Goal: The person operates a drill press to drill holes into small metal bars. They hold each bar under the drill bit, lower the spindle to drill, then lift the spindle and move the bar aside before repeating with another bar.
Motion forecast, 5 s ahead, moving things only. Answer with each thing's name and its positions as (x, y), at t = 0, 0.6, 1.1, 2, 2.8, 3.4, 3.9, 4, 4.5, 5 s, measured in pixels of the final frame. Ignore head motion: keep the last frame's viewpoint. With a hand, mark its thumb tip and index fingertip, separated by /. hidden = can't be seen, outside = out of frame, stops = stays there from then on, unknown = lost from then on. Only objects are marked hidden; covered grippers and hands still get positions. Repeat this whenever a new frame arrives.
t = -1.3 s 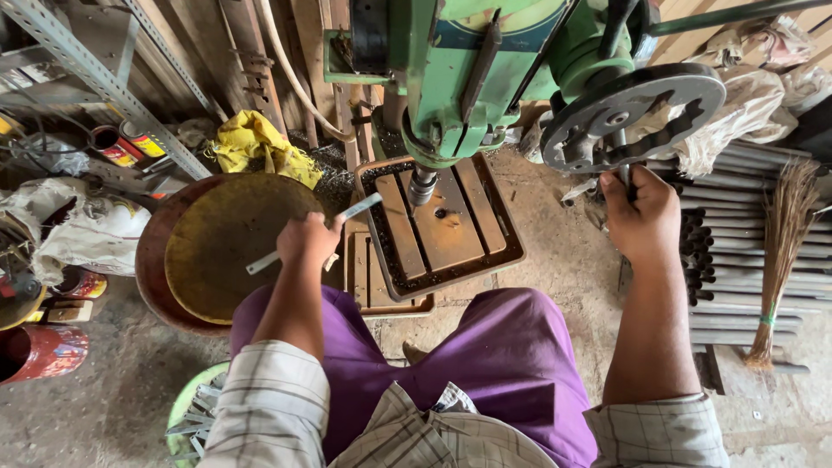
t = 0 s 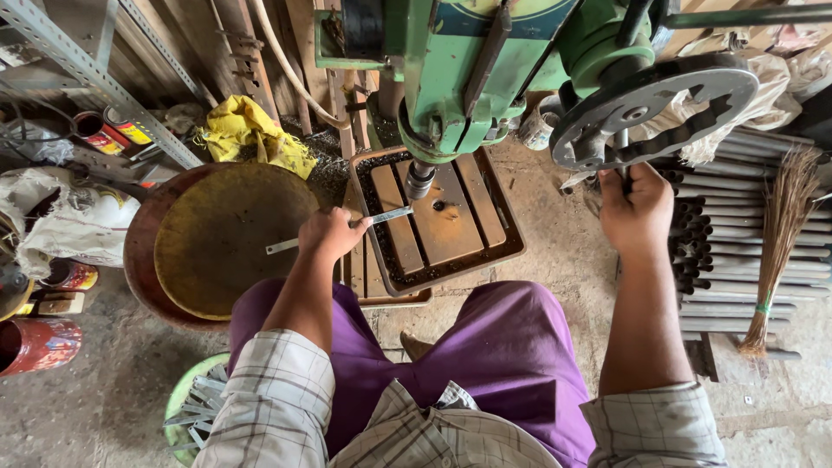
small flat metal bar: (339, 230) (338, 231) (337, 230) (339, 229) (339, 227) (340, 227) (298, 223) (280, 211) (181, 341) hidden
drill press feed lever: (623, 164) (619, 166) (608, 162) (606, 159) (602, 161) (589, 159) (649, 156) (639, 161) (630, 158) (630, 154)
left hand: (372, 219)/(352, 219) (372, 221)/(355, 219) (370, 222)/(351, 220) (366, 226)/(358, 225) (366, 225)/(359, 225) (368, 225)/(361, 226) (314, 199)/(314, 222) (293, 199)/(293, 210) (187, 357)/(188, 355) (150, 366)/(141, 374)
right hand: (608, 168)/(606, 177) (607, 169)/(606, 179) (598, 161)/(599, 164) (596, 157)/(595, 158) (590, 155)/(591, 162) (581, 158)/(577, 169) (625, 179)/(632, 184) (611, 180)/(622, 183) (603, 173)/(611, 182) (602, 167)/(609, 178)

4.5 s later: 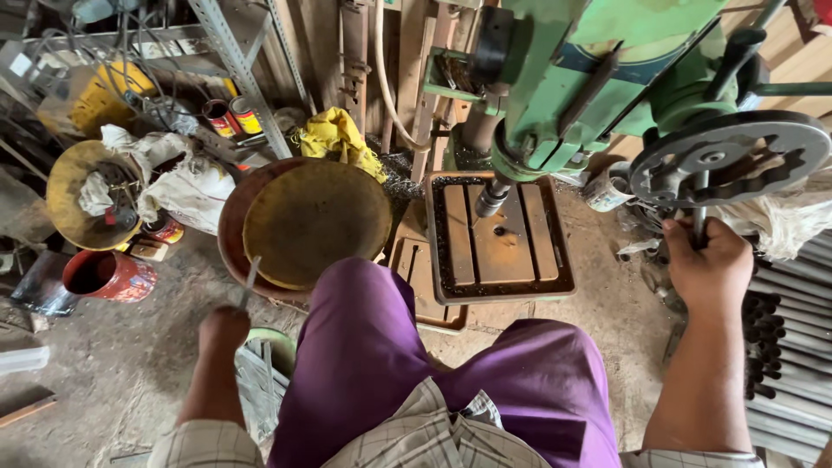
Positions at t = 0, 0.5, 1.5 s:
left hand: (246, 311)/(246, 311) (216, 310)/(206, 316) outside

